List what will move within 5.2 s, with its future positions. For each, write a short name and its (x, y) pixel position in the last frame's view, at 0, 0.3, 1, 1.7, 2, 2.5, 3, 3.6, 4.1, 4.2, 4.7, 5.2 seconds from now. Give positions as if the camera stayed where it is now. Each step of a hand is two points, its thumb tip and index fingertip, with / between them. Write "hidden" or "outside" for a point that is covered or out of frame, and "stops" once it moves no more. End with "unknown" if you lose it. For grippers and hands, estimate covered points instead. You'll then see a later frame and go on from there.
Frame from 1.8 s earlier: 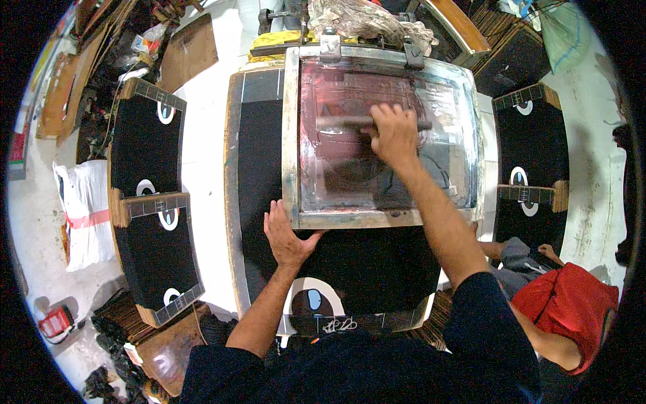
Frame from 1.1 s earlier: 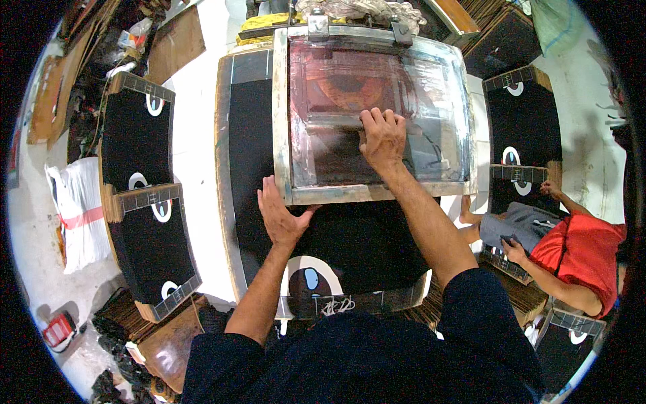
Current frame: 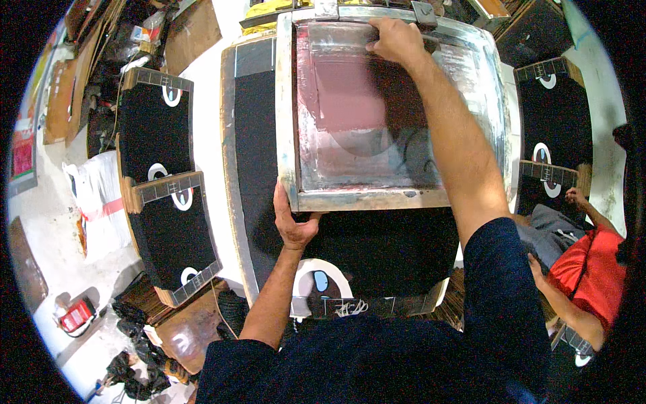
ink-stained squeegee: (382, 41) (379, 125) (460, 6) hidden hidden hidden hidden hidden hidden hidden hidden hidden
screen printing frame: (392, 111) (393, 112) (415, 37) outside outside outside outside outside outside outside outside outside
board with black eye-print fabric: hidden hidden hidden hidden hidden (286, 208) (213, 205) (280, 191) (290, 170) (291, 165) (354, 178) (353, 184)
left hand: (321, 205)/(281, 183) (326, 203)/(280, 180) (268, 165)/(188, 129) (285, 269)/(286, 266) (282, 271)/(282, 266) (274, 284)/(273, 281) (182, 248)/(185, 251) (376, 324)/(380, 308) (214, 279)/(226, 281) (217, 286)/(231, 291) (270, 283)/(253, 276) (270, 292)/(247, 283)
right hand: (372, 47)/(372, 28) (387, 127)/(381, 112) (498, 55)/(503, 16) unknown

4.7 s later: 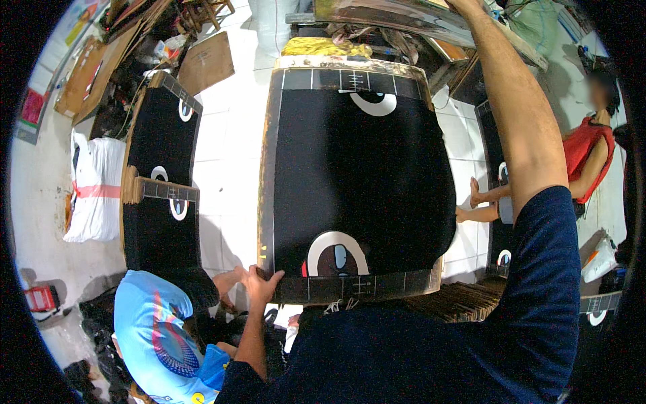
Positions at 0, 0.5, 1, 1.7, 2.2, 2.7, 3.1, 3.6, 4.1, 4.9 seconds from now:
ink-stained squeegee: hidden hidden hidden (443, 97) (391, 164) (390, 164) (390, 164) (390, 164) hidden hidden
screen printing frame: (424, 20) (428, 24) (426, 20) (408, 91) (395, 116) (394, 114) (383, 101) stops
board with black eye-print fabric: (353, 182) (353, 185) (353, 178) (365, 191) (365, 191) (365, 191) (365, 191) (365, 191) hidden hidden
left hand: (278, 271)/(259, 267) (278, 277)/(253, 271) (278, 265)/(251, 260) (314, 117)/(333, 115) (343, 170)/(347, 176) (340, 170)/(341, 173) (320, 178)/(315, 183) (344, 205)/(333, 228) (470, 70)/(463, 58) (446, 67)/(437, 70)
right hand: outside outside outside (421, 100)/(419, 87) (389, 181)/(384, 166) (447, 194)/(452, 180) (481, 218)/(483, 207) (484, 182)/(482, 178) (508, 135)/(507, 136) (492, 25)/(501, 24)

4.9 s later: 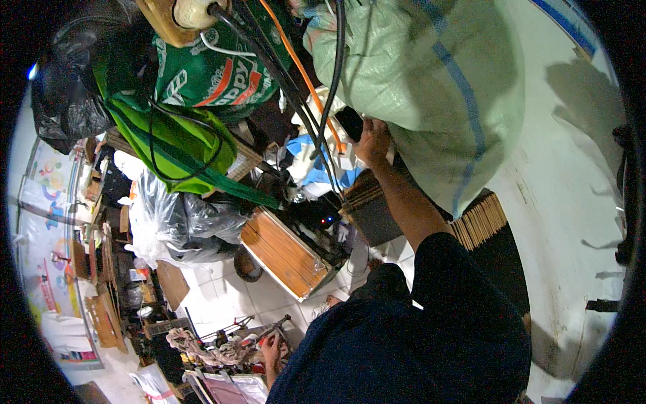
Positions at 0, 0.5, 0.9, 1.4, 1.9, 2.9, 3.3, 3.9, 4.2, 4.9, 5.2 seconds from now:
smartphone: (350, 123) (353, 122) (365, 140) (361, 142) (354, 135) (357, 136) (353, 134) stops
left hand: (277, 334)/(275, 333) (292, 326)/(291, 327) (300, 327)/(299, 329) (288, 318)/(288, 319) (293, 321)/(290, 322) (297, 322)/(295, 324) (298, 329)/(295, 331) (296, 329)/(295, 330) (294, 325)/(293, 326) (331, 209)/(325, 203) (366, 182)/(361, 174)
right hand: (349, 140)/(366, 114) (346, 139)/(363, 109) (356, 135)/(354, 131) (377, 129)/(358, 129) (358, 135)/(355, 120) (355, 123)/(358, 119) (357, 119)/(361, 110) (355, 152)/(364, 124) (354, 154)/(364, 122) (394, 233)/(397, 215) (461, 318)/(465, 320)

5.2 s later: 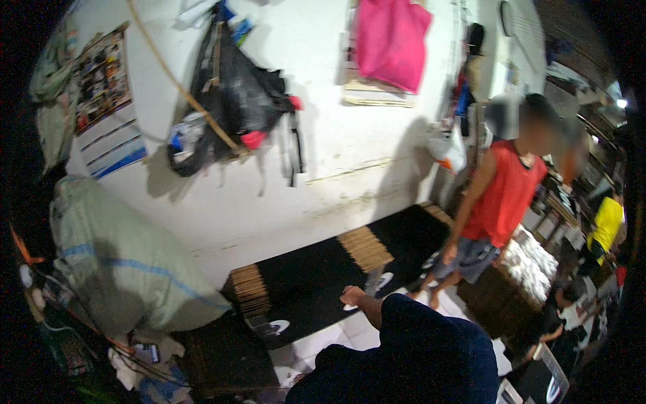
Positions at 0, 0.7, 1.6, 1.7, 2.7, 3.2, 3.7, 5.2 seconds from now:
white ink cup: hidden hidden hidden hidden outside (479, 403) (457, 377) hidden
pink-handled spatula: hidden hidden hidden hidden (484, 403) (484, 403) (460, 379) hidden
left hand: (189, 365)/(183, 367) (369, 346)/(366, 342) (515, 301)/(513, 299) (519, 303)/(517, 302) (545, 393)/(546, 402) unknown
right hand: (340, 300)/(345, 296) (450, 353)/(442, 365) (522, 349)/(516, 351) (521, 349)/(516, 351) (462, 379)/(456, 380) (485, 393)/outside (465, 375)/(446, 378) unknown

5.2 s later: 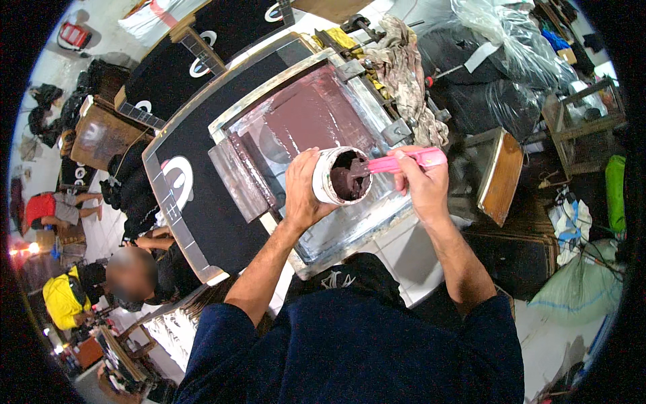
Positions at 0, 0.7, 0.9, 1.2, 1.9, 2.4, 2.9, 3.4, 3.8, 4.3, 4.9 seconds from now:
white ink cup: (341, 176) (295, 163) (259, 163) (215, 160) (243, 121) (313, 166) (368, 304) (302, 236) (272, 214) (272, 214) hidden
pink-handled spatula: (402, 162) (401, 150) (375, 141) (306, 132) (320, 178) (379, 196) (402, 326) (306, 227) (283, 217) (283, 217) hidden
left hand: (344, 198)/(320, 154) (307, 186)/(275, 146) (281, 186)/(234, 152) (249, 176)/(195, 154) (262, 147)/(225, 110) (305, 182)/(309, 140) (342, 314)/(352, 271) (235, 302)/(236, 294) (222, 298)/(221, 292) (223, 299)/(223, 294) (251, 306)/(253, 300)
right hand: (397, 154)/(388, 156) (428, 143)/(417, 143) (395, 139)/(390, 133) (319, 136)/(320, 125) (337, 188)/(336, 178) (393, 192)/(389, 187) (338, 312)/(366, 285) (290, 245)/(305, 230) (260, 219)/(269, 205) (284, 203)/(295, 192) (359, 265)/(364, 257)

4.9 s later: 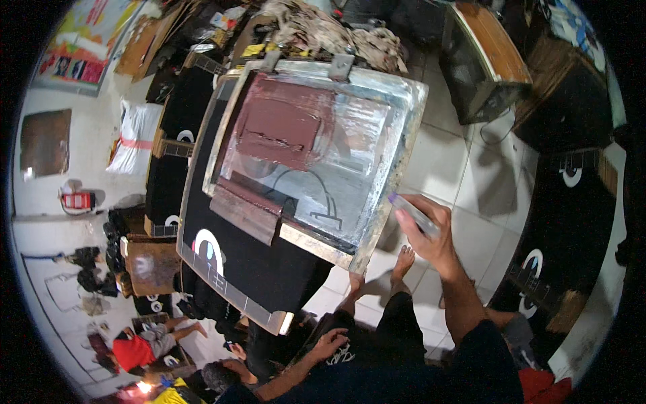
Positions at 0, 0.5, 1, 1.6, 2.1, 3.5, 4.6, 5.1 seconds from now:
ink-stained squeegee: (245, 211) (245, 211) (245, 211) (245, 211) (245, 211) (245, 211) (245, 206) (198, 173)
screen printing frame: (313, 157) (313, 157) (313, 157) (313, 157) (313, 157) (313, 157) (301, 143) (284, 139)
small clear bottle with purple cap: (415, 216) (388, 165) (359, 162) (404, 167) (399, 180) hidden hidden hidden
left hand: (344, 338)/(346, 330) (323, 344)/(320, 340) (331, 339)/(327, 335) (330, 338)/(325, 334) (324, 340)/(319, 334) (226, 347)/(219, 343) (236, 198)/(218, 170) (198, 185)/(181, 158)
right hand: (399, 214)/(401, 202) (366, 156)/(376, 165) (339, 161)/(353, 163) (383, 157)/(391, 167) (381, 176)/(388, 170) (386, 244)/(388, 239) (261, 218)/(251, 203) (217, 192)/(210, 178)

